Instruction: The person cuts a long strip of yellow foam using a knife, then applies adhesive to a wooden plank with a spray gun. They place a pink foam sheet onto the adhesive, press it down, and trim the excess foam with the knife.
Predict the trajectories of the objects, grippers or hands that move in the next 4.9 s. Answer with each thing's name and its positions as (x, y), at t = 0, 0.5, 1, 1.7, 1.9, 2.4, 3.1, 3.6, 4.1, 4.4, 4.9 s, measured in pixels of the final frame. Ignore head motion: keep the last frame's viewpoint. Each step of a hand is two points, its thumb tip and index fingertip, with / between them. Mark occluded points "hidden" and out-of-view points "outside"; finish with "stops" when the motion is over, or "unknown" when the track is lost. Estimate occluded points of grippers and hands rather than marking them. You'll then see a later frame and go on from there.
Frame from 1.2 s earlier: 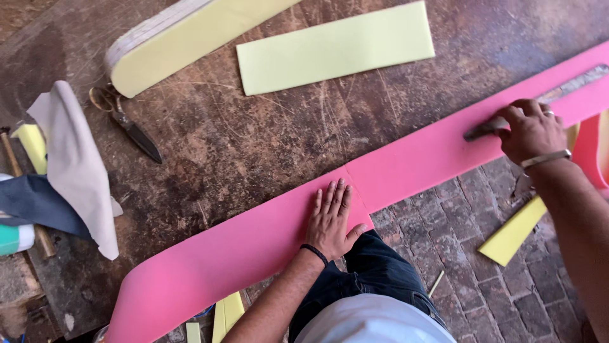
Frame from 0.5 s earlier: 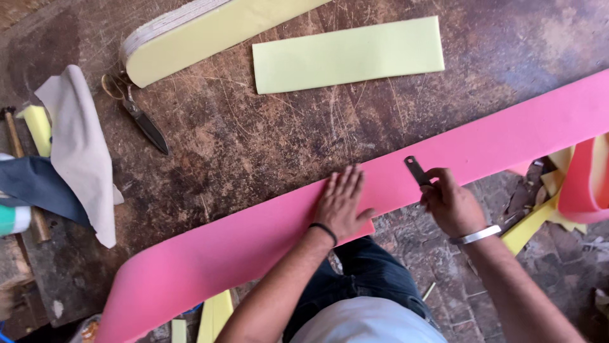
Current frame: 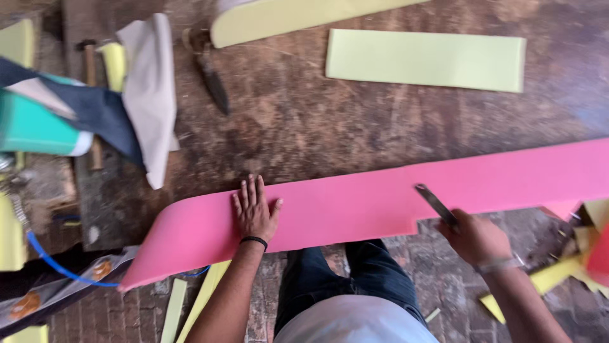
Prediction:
long metal knife blade: (438, 206) (311, 214) (236, 214) (233, 216) (230, 210) (233, 235) (266, 277) (340, 325) (395, 264) (419, 216) (335, 191)
long pink foam strip: (390, 200) (390, 200) (390, 200) (390, 200) (390, 200) (390, 200) (390, 200) (390, 200) (390, 200) (414, 189) (415, 184)
short pink foam piece: hidden hidden hidden hidden hidden (119, 227) (144, 220) (130, 135) (173, 158) (184, 180) (184, 180)
left hand: (284, 199)/(261, 174) (231, 195)/(228, 185) (225, 192)/(221, 187) (228, 191)/(225, 190) (227, 190)/(223, 190) (227, 189)/(225, 191) (218, 181)/(218, 180) (198, 93)/(190, 74) (291, 181)/(300, 156) (310, 186)/(305, 154) (296, 217)/(281, 197)
right hand: (433, 221)/(445, 212) (302, 254)/(305, 241) (232, 268)/(242, 245) (231, 261)/(237, 235) (227, 257)/(234, 235) (228, 281)/(238, 255) (260, 328)/(271, 302) outside (355, 295)/(358, 292) (400, 264)/(401, 258) (385, 244)/(378, 226)

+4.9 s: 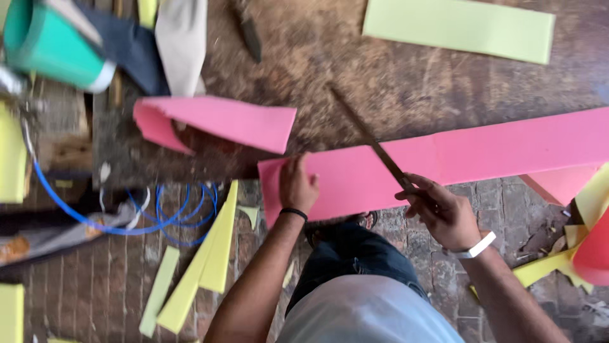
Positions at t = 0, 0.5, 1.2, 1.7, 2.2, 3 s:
long metal knife blade: (373, 143) (294, 201) (257, 212) (257, 209) (266, 212) (315, 176)
long pink foam strip: (433, 160) (360, 164) (320, 193) (323, 198) (314, 202) (351, 164)
left hand: (315, 176)/(303, 153) (286, 204)/(287, 206) (273, 205)/(274, 204) (274, 209)/(275, 208) (272, 210)/(269, 212) (268, 214)/(260, 219)
right hand: (420, 200)/(415, 181) (331, 197)/(324, 192) (277, 196)/(278, 196) (272, 197)/(275, 198) (287, 201)/(280, 202) (348, 163)/(341, 160)

